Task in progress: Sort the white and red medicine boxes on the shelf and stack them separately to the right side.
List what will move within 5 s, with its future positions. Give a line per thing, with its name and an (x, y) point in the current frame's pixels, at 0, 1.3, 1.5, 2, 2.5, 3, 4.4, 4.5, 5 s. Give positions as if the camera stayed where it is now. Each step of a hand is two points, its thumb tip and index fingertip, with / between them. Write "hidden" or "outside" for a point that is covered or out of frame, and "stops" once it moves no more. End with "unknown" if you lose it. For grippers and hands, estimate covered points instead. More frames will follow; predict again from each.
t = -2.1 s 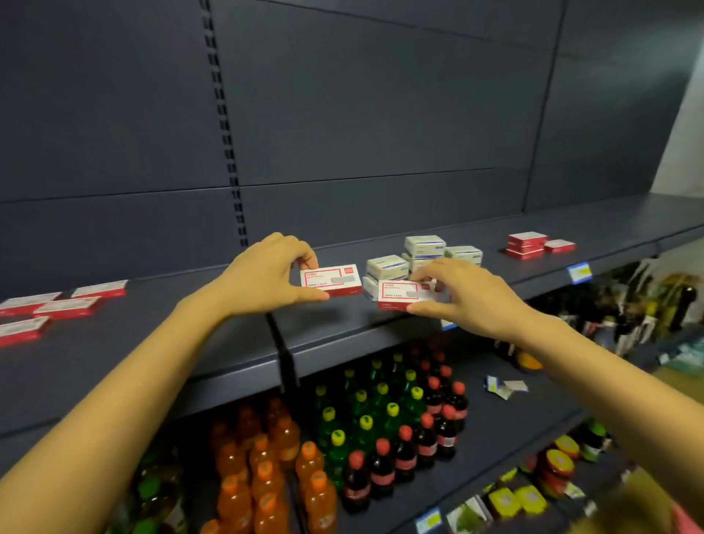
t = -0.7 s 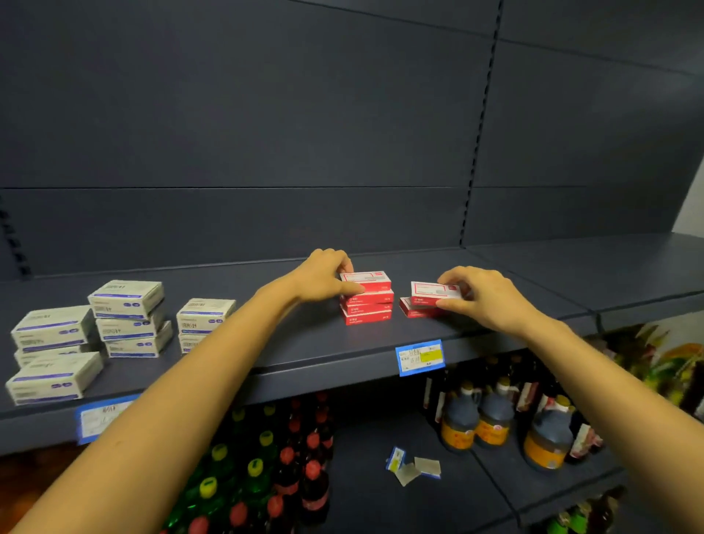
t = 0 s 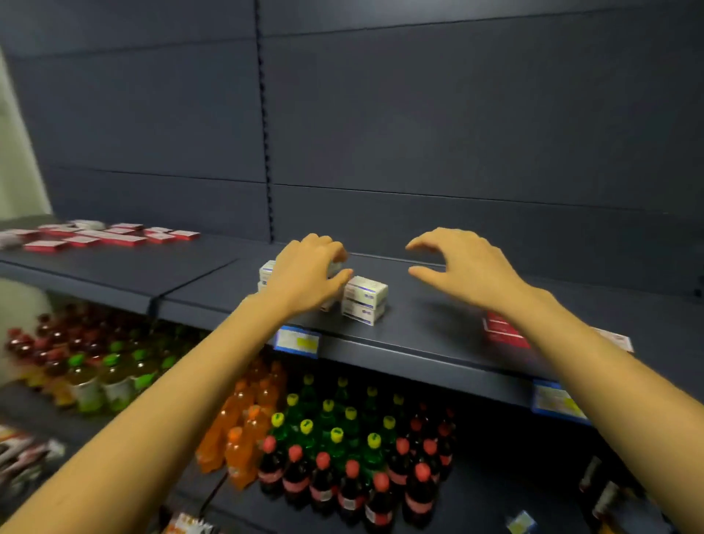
red and white medicine box: hidden (116, 237) (116, 237) (123, 240) (143, 222) (185, 240) (489, 344) stops
red and white medicine box: hidden (135, 232) (148, 233) (157, 225) (159, 226) (189, 259) (605, 332) (600, 325) (592, 334)
left hand: (353, 262)/(344, 252) (63, 238)/(63, 233) (78, 230)/(79, 227) (112, 241)/(124, 235) (134, 226)/(147, 216) (167, 244)/(189, 228) (480, 347)/(479, 324) (479, 340)/(474, 318) (396, 265)/(388, 261)
right hand: (409, 262)/(403, 240) (138, 237)/(155, 229) (144, 239)/(167, 233) (155, 227)/(176, 221) (159, 232)/(182, 224) (189, 267)/(219, 253) (615, 345)/(629, 327) (609, 337)/(621, 319) (497, 270)/(491, 249)

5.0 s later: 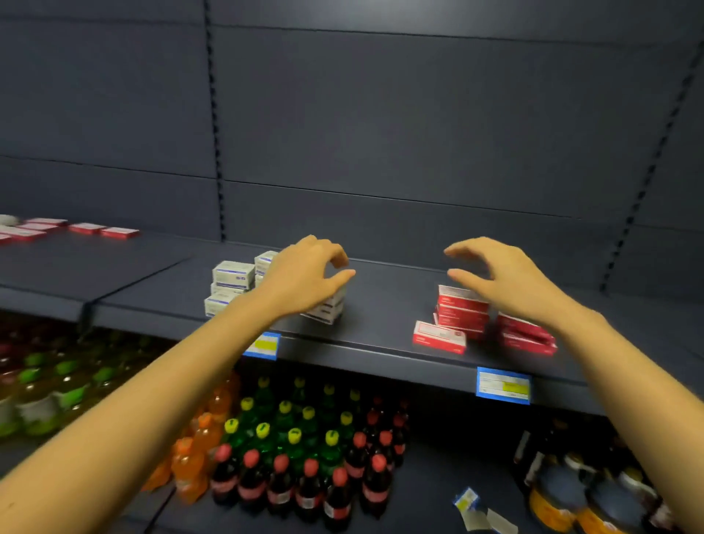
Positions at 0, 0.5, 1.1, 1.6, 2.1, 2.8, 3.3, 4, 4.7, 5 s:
red and white medicine box: outside outside outside outside outside outside (38, 220) (174, 282) (411, 322) (433, 324)
red and white medicine box: (9, 232) (9, 232) (9, 232) (9, 232) (14, 232) (33, 221) (60, 241) (223, 327) (489, 336) (527, 312)
left hand: (355, 266)/(348, 262) (132, 256)/(125, 250) outside outside outside outside (23, 227)/(52, 214) (168, 295)/(197, 265) (407, 333)/(417, 310) (432, 334)/(432, 307)
right hand: (448, 270)/(441, 250) (224, 265)/(219, 248) (38, 258)/(48, 248) (4, 221)/(18, 214) (8, 236)/(38, 236) (27, 226)/(58, 218) (55, 247)/(93, 234) (220, 338)/(265, 313) (489, 348)/(525, 326) (531, 322)/(548, 303)

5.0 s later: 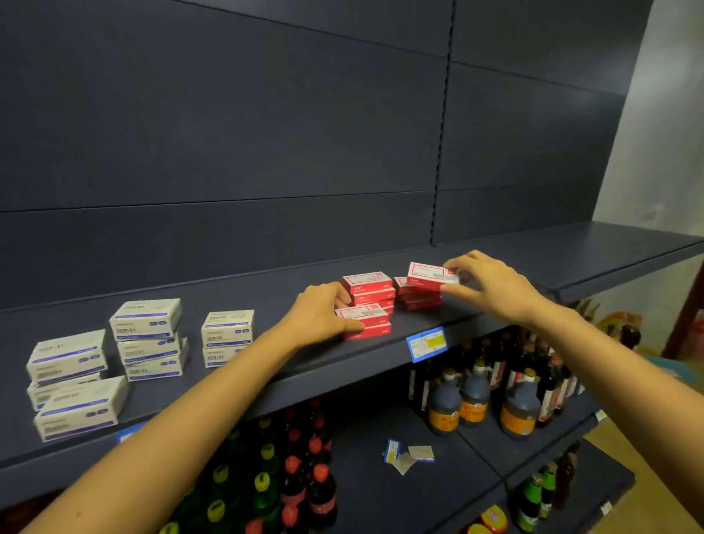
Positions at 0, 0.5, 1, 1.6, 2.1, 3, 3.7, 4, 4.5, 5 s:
red and white medicine box: (433, 276) (415, 277) stops
red and white medicine box: outside outside outside outside outside outside outside outside outside (282, 343)
red and white medicine box: outside outside outside outside outside outside outside outside (107, 431) (370, 378)
left hand: (363, 325)/(349, 299) (338, 286)/(315, 273) (92, 330)/(53, 313) unknown
right hand: (439, 284)/(440, 264) (412, 269)/(409, 246) (193, 293)/(174, 266) outside outside outside outside outside (85, 460)/(128, 393) (372, 392)/(373, 348)

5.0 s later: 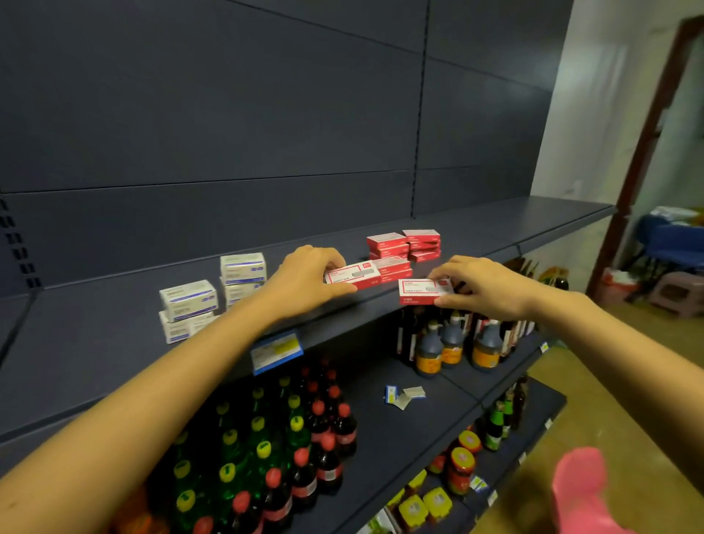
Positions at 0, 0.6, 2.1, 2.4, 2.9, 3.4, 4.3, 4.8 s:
red and white medicine box: (353, 276) (392, 259) hidden hidden hidden hidden hidden hidden
red and white medicine box: (425, 291) (448, 254) hidden hidden hidden hidden hidden hidden
left hand: (357, 286)/(347, 266) (397, 261)/(383, 248) outside unknown
right hand: (431, 296)/(422, 273) (456, 258)/(445, 242) (11, 343)/outside outside unknown

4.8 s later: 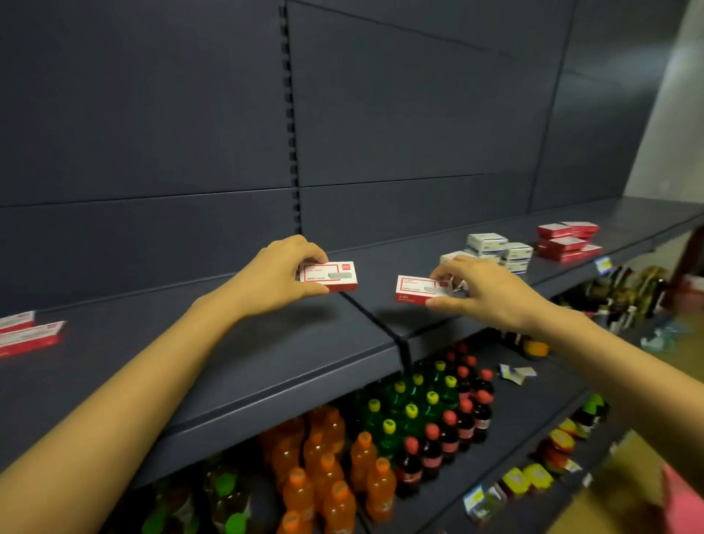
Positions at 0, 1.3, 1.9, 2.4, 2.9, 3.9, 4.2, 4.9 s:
red and white medicine box: (330, 275) (570, 234) stops
red and white medicine box: (424, 290) (622, 240) (593, 242) hidden hidden hidden hidden hidden
red and white medicine box: (31, 339) (31, 339) (31, 339) (31, 339) (31, 339) (31, 339) (29, 339) (109, 292)
left hand: (329, 286)/(329, 257) (582, 237)/(568, 221) (580, 233)/(563, 225) (547, 227)/(529, 226) (488, 269)/(457, 272) outside outside outside
right hand: (423, 299)/(427, 280) (626, 245)/(620, 232) (597, 245)/(593, 238) (574, 216)/(559, 213) (514, 244)/(491, 236) (115, 339)/(97, 322) (41, 345)/(57, 307) (100, 300)/(118, 281)

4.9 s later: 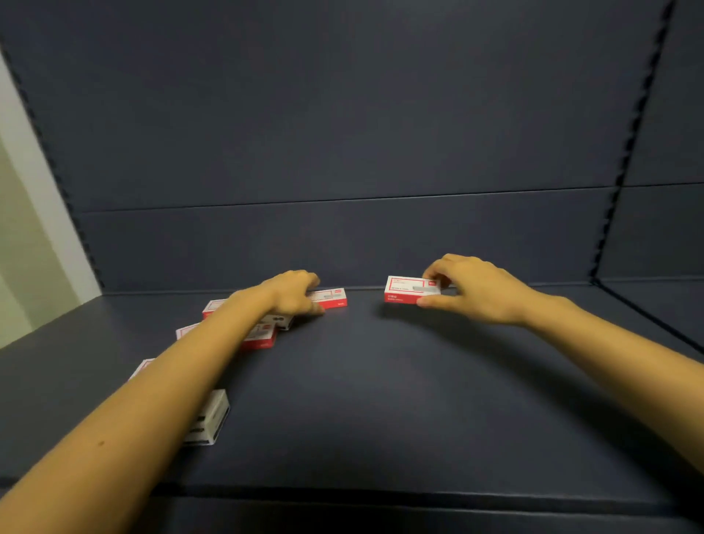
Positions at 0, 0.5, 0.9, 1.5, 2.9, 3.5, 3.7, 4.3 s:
red and white medicine box: (328, 297) (370, 288) (660, 323) outside outside outside outside hidden
red and white medicine box: (411, 290) (522, 321) outside hidden outside outside hidden hidden
left hand: (323, 306)/(316, 284) (363, 298)/(364, 277) (653, 343)/(650, 299) outside outside outside outside outside
right hand: (415, 299)/(421, 280) (524, 336)/(535, 310) outside unknown

